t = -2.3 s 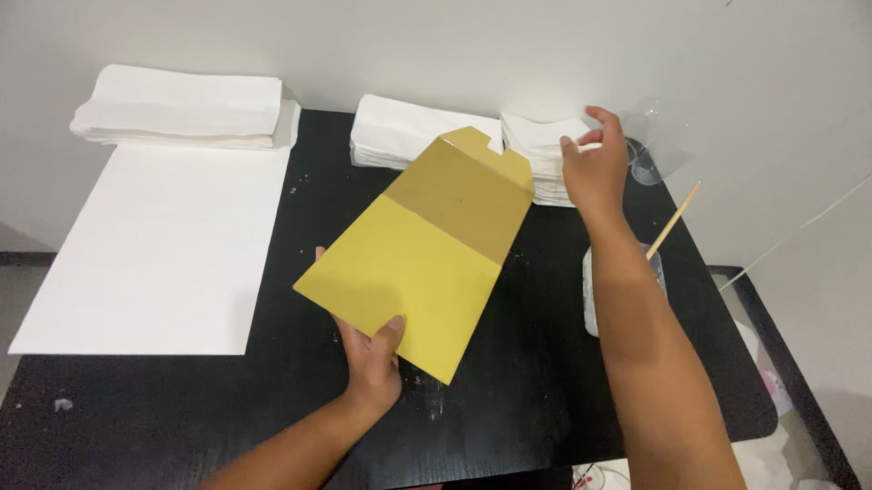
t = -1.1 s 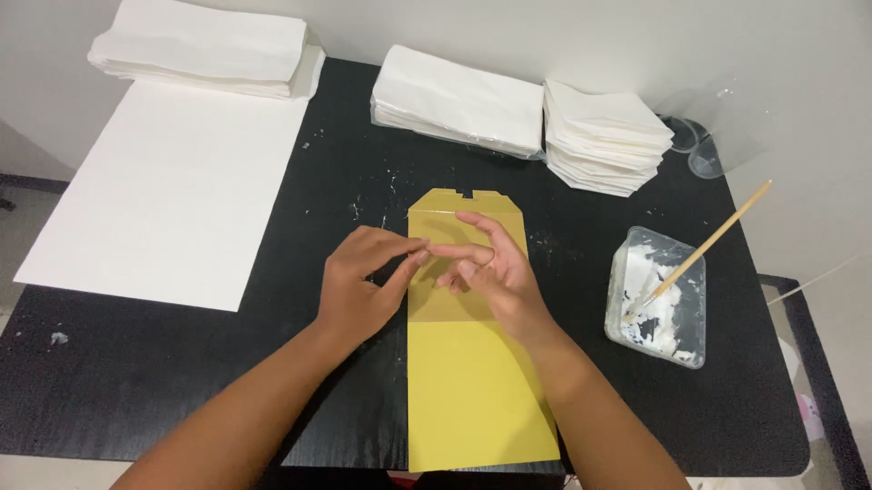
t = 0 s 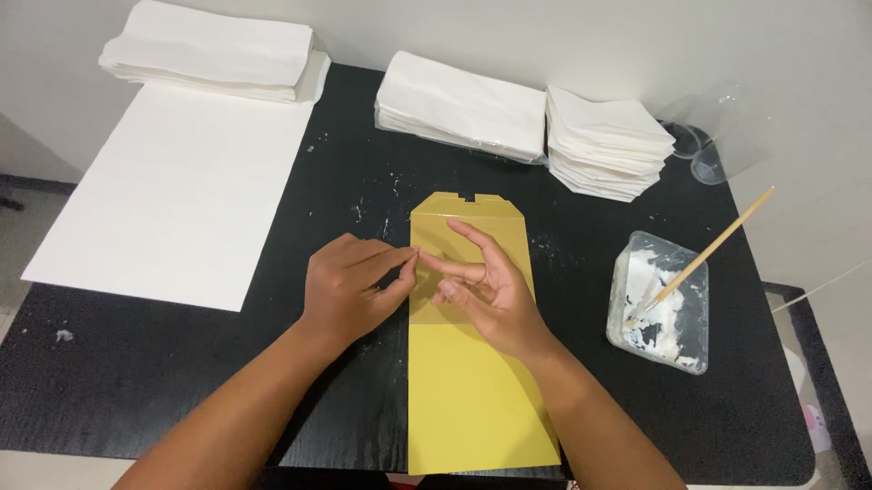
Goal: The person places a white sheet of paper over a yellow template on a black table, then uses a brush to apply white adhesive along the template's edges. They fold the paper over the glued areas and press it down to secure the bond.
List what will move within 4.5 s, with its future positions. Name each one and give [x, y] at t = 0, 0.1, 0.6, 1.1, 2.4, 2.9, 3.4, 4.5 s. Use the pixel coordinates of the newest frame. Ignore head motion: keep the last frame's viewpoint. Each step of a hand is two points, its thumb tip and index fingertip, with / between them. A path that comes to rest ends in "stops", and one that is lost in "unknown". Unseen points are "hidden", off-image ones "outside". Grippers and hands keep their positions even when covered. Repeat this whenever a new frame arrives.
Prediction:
white paper sheet: [178, 181] [178, 181] [178, 181] [178, 181] [178, 181] [178, 181] [188, 178] [147, 158]
left hand: [411, 259]/[415, 253] [413, 258]/[415, 251] [408, 253]/[413, 250] [368, 245]/[377, 266] outside [217, 430]/[197, 377] [201, 305]/[198, 235] [174, 239]/[178, 229]
right hand: [442, 288]/[450, 219] [443, 287]/[450, 220] [457, 274]/[465, 217] [466, 258]/[475, 212] [459, 267]/[458, 235] [448, 281]/[449, 243] [452, 275]/[451, 237] [261, 110]/[234, 72]

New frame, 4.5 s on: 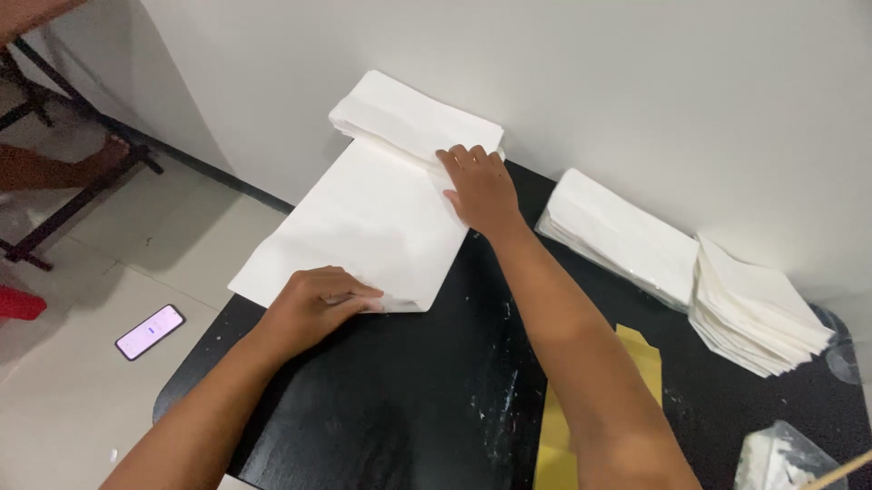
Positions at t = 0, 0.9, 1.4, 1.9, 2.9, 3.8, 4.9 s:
yellow cardboard template: [599, 442] [599, 442] [599, 442] [599, 442] [599, 442] [602, 458] outside
white paper sheet: [371, 225] [339, 225] [387, 264] outside [603, 341] [682, 321] [643, 329]
left hand: [375, 304]/[382, 296] [360, 318]/[351, 313] [366, 349]/[371, 356] outside/[594, 477] [527, 280]/[512, 251] [571, 276]/[579, 272] [628, 448]/[638, 454]
right hand: [449, 192]/[442, 157] [460, 176]/[456, 148] [534, 255]/[462, 209] [641, 478]/[625, 419] [731, 378]/[725, 375] [814, 396]/[801, 374] [760, 385]/[749, 365]

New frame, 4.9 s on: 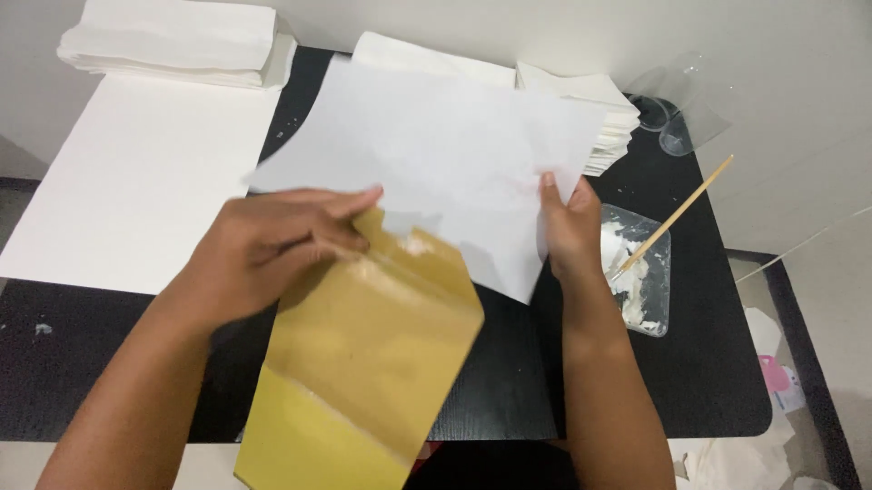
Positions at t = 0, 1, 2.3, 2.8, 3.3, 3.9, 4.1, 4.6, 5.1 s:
yellow cardboard template: [347, 395] [404, 302] stops
white paper sheet: [436, 163] [412, 224] [411, 218] [411, 218] [411, 218] [411, 218] [411, 218] [409, 212] [398, 209]
left hand: [348, 255]/[357, 256] [393, 184]/[389, 181] [406, 188]/[404, 180] [406, 191]/[405, 182] [422, 212]/[432, 179] [441, 234]/[434, 191] stops
right hand: [547, 174]/[545, 163] [482, 213]/[495, 187] [471, 218]/[486, 185] [465, 222]/[486, 184] [466, 221]/[486, 185] [499, 208]/[515, 179] [488, 209]/[506, 183] [514, 211]/[560, 177] [471, 199]/[483, 141]

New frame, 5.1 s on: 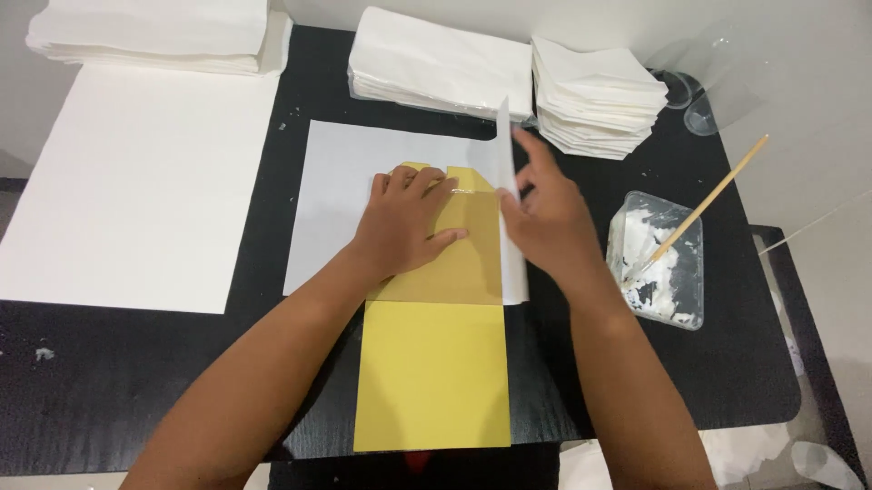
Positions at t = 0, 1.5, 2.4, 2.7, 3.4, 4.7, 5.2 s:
left hand: [460, 233]/[452, 186] [434, 211]/[444, 185] [499, 257]/[504, 221] [510, 187]/[502, 148] [502, 236]/[504, 199] [458, 301]/[463, 284] [361, 209]/[312, 161]
right hand: [503, 198]/[514, 133] [478, 332]/[501, 277] [480, 333]/[490, 285] [482, 334]/[492, 286] [484, 334]/[492, 288] [446, 199]/[454, 160] [444, 201]/[449, 167]

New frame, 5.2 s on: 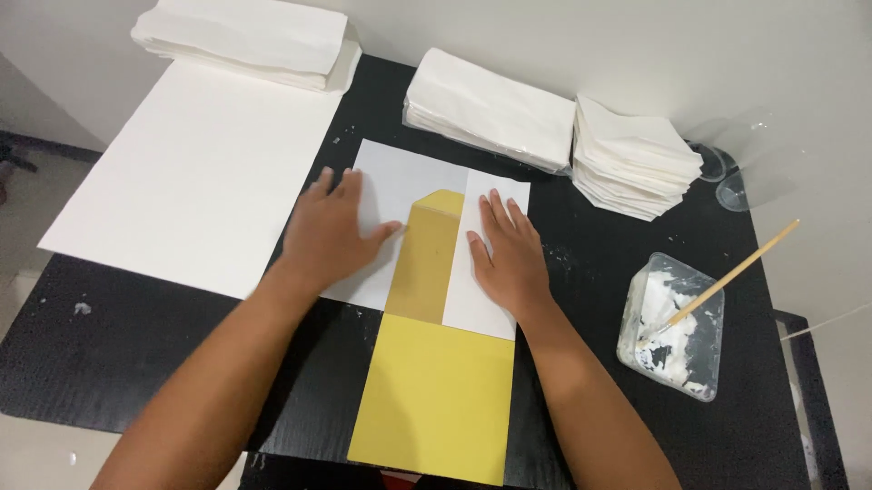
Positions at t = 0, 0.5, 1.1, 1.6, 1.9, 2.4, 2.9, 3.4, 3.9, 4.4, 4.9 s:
white paper sheet: [447, 238] [446, 240] [445, 240] [458, 247] stops
left hand: [393, 226]/[356, 175] [392, 240]/[391, 201] [370, 206]/[359, 195] [414, 200]/[413, 199] [459, 224]/[461, 191] [477, 249]/[481, 201] [465, 244]/[464, 238] [475, 251]/[464, 207] [473, 251]/[460, 202] [467, 246]/[452, 206] [466, 251]/[449, 213]
right hand: [471, 232]/[481, 201] [471, 232]/[481, 201] [471, 233]/[482, 201] [472, 233]/[482, 202] [474, 236]/[483, 203] [483, 236]/[484, 203] [486, 235]/[484, 203] [485, 234]/[485, 198] [474, 228]/[471, 199] [418, 196]/[419, 178] [399, 190]/[413, 181]

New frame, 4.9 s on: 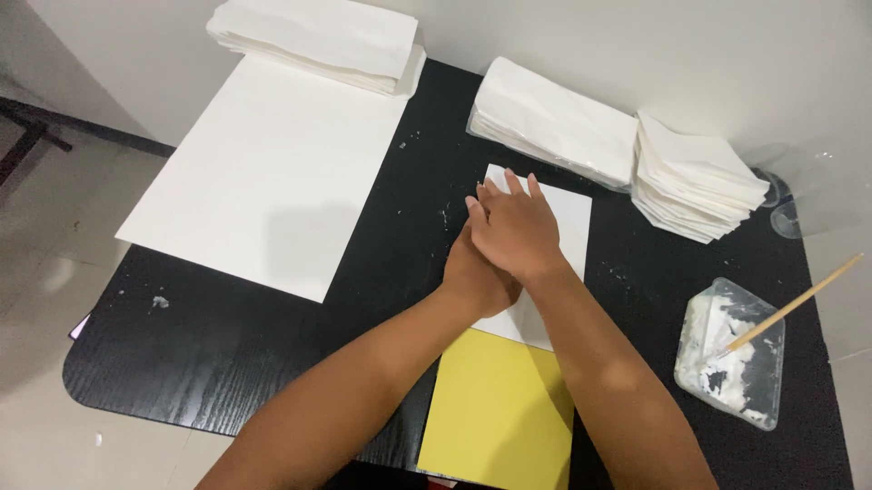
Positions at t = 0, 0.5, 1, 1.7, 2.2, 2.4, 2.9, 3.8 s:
yellow cardboard template: [510, 340] [510, 340] [510, 340] [549, 360] [580, 382] stops
white paper sheet: [527, 259] [528, 256] [524, 259] [566, 280] [596, 296] [599, 298] [606, 300] [595, 298]
left hand: [534, 266]/[514, 225] [538, 264]/[518, 223] [545, 266]/[528, 211] [568, 275]/[550, 226] [620, 313]/[599, 254] [623, 312]/[603, 257] [580, 278]/[597, 208] [621, 376]/[633, 349]
right hand: [470, 200]/[477, 191] [495, 189]/[500, 165] outside/[501, 442] outside [677, 486]/[669, 460] [624, 401]/[644, 363] [610, 398]/[625, 359] [661, 408]/[664, 359]

